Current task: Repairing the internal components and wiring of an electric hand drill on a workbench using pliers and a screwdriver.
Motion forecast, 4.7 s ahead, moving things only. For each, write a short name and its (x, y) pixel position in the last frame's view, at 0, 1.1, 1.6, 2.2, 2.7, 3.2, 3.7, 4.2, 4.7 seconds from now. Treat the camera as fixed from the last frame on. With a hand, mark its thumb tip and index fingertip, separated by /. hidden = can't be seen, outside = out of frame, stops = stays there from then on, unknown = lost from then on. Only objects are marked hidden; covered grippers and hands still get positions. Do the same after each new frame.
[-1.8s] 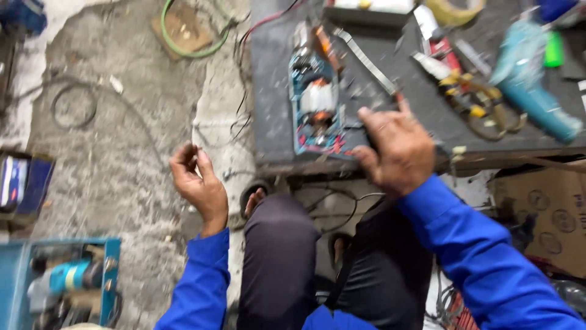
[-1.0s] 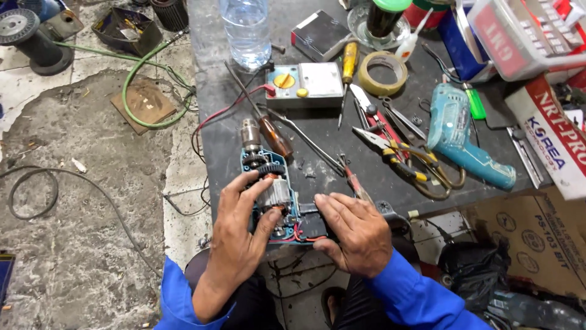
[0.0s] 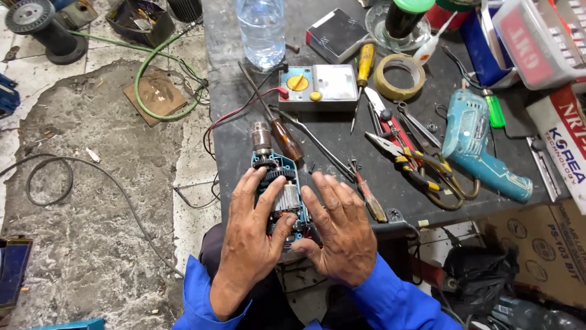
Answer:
left hand: (293, 216)/(283, 178) (264, 204)/(267, 190) (269, 208)/(266, 188) (270, 209)/(267, 190) (271, 209)/(268, 189) (275, 213)/(269, 188) stops
right hand: (295, 250)/(305, 191) (290, 221)/(291, 192) (283, 223)/(284, 184) stops

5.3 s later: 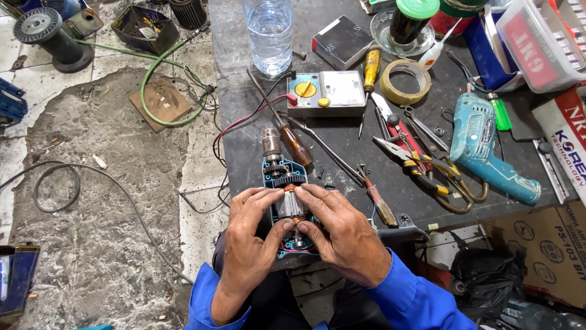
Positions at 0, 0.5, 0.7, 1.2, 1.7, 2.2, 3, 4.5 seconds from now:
left hand: (291, 220)/(282, 192) (288, 217)/(282, 192) (289, 219)/(283, 192) (289, 218)/(282, 193) (298, 220)/(283, 193) (305, 216)/(297, 196) (280, 203)/(281, 192) (284, 207)/(282, 193)
right hand: (299, 225)/(298, 187) (303, 221)/(297, 187) (305, 218)/(297, 187) (308, 218)/(296, 189) (350, 198)/(347, 159) (348, 221)/(345, 198) (313, 239)/(309, 203) (345, 218)/(345, 192)

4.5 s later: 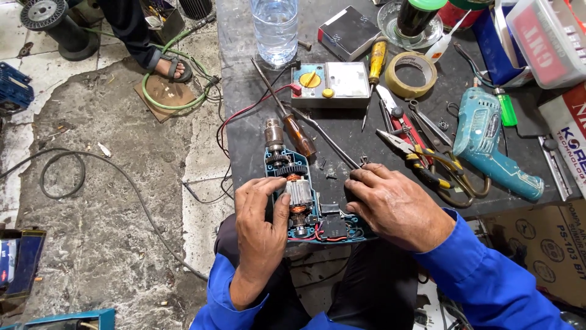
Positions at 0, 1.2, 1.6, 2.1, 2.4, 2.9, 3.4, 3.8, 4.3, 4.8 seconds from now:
long blue-handled screwdriver: hidden (300, 113) (300, 113) (297, 114) (300, 119) (311, 124) (493, 103) (544, 143) (410, 162) (392, 161)
left hand: (286, 195)/(284, 181) (286, 196)/(285, 184) (290, 199)/(286, 182) (299, 204)/(287, 179) (299, 204)/(288, 180) (298, 204)/(288, 179) (314, 213)/(294, 179) (313, 207)/(294, 178) stops
right hand: (346, 209)/(347, 183) (341, 169)/(344, 144) (326, 159)/(320, 136) (324, 143)/(324, 116) (329, 141)/(326, 129) (342, 137)/(344, 139) (480, 170)/(453, 173) (511, 204)/(484, 205) (437, 192)/(439, 201) (384, 201)/(392, 189)

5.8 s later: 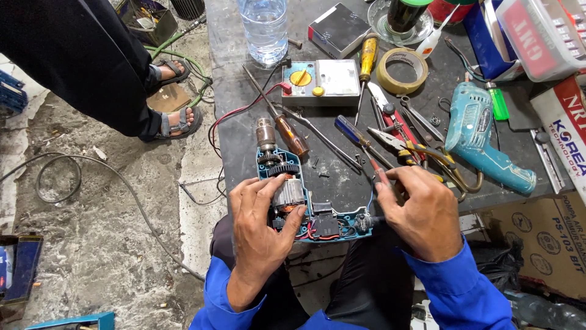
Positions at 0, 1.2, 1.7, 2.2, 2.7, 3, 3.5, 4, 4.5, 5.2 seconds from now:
right hand: (380, 183)/(385, 181) (384, 184)/(389, 177) (342, 182)/(338, 173) (323, 180)/(308, 167) (326, 184)/(325, 185) (332, 183)/(328, 185) (336, 186)/(330, 189) (343, 182)/(339, 187) (314, 212)/(320, 203) (347, 174)/(356, 159)

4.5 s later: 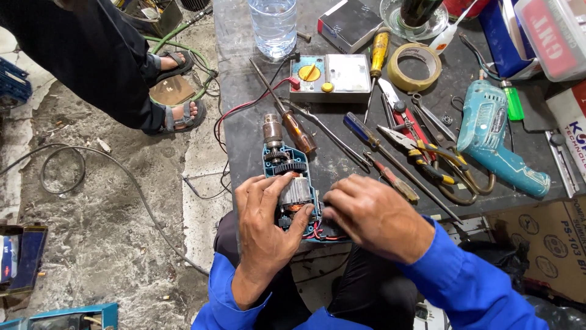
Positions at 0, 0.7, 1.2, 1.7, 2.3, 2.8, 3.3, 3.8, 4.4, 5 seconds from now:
long blue-handled screwdriver: (396, 163) (396, 163) (385, 157) (395, 153) (514, 155) (549, 188) outside outside outside (574, 232)
left hand: (311, 204)/(291, 174) (310, 206)/(290, 175) (313, 206)/(291, 174) (311, 206)/(292, 176) (312, 207)/(293, 176) (349, 183)/(355, 186) (359, 184)/(355, 191) (342, 180)/(354, 178) (355, 177)/(360, 178) (350, 169)/(360, 176)
right hand: (322, 212)/(328, 202) (357, 174)/(366, 158) (382, 146)/(382, 132) (374, 143)/(374, 115) (490, 145)/(512, 120) unknown

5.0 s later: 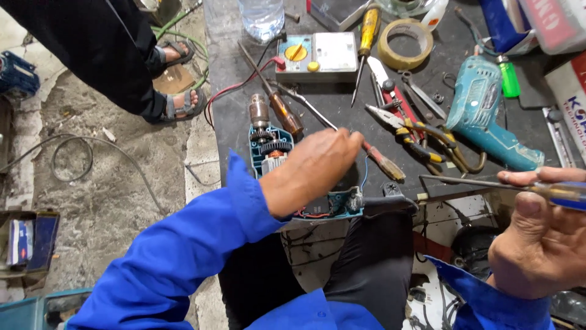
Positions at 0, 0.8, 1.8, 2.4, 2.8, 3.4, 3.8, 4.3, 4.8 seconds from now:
long blue-handled screwdriver: (513, 187) (401, 160) (371, 159) (383, 151) (363, 161) (363, 164) (377, 161) (374, 173) hidden
left hand: (334, 148)/(344, 154) (283, 198)/(269, 160) (285, 197)/(273, 165) (286, 194)/(273, 165) (286, 193)/(273, 165) (297, 210)/(286, 161) (313, 229)/(291, 161) (312, 228)/(290, 163) (312, 228)/(281, 160)
right hand: (533, 183)/(543, 178) (381, 156)/(383, 151) (351, 159)/(345, 148) (362, 148)/(359, 143) (341, 161)/(340, 154) (332, 162)/(334, 152) (346, 158)/(351, 154) (352, 166)/(347, 147) (519, 147)/(507, 209)

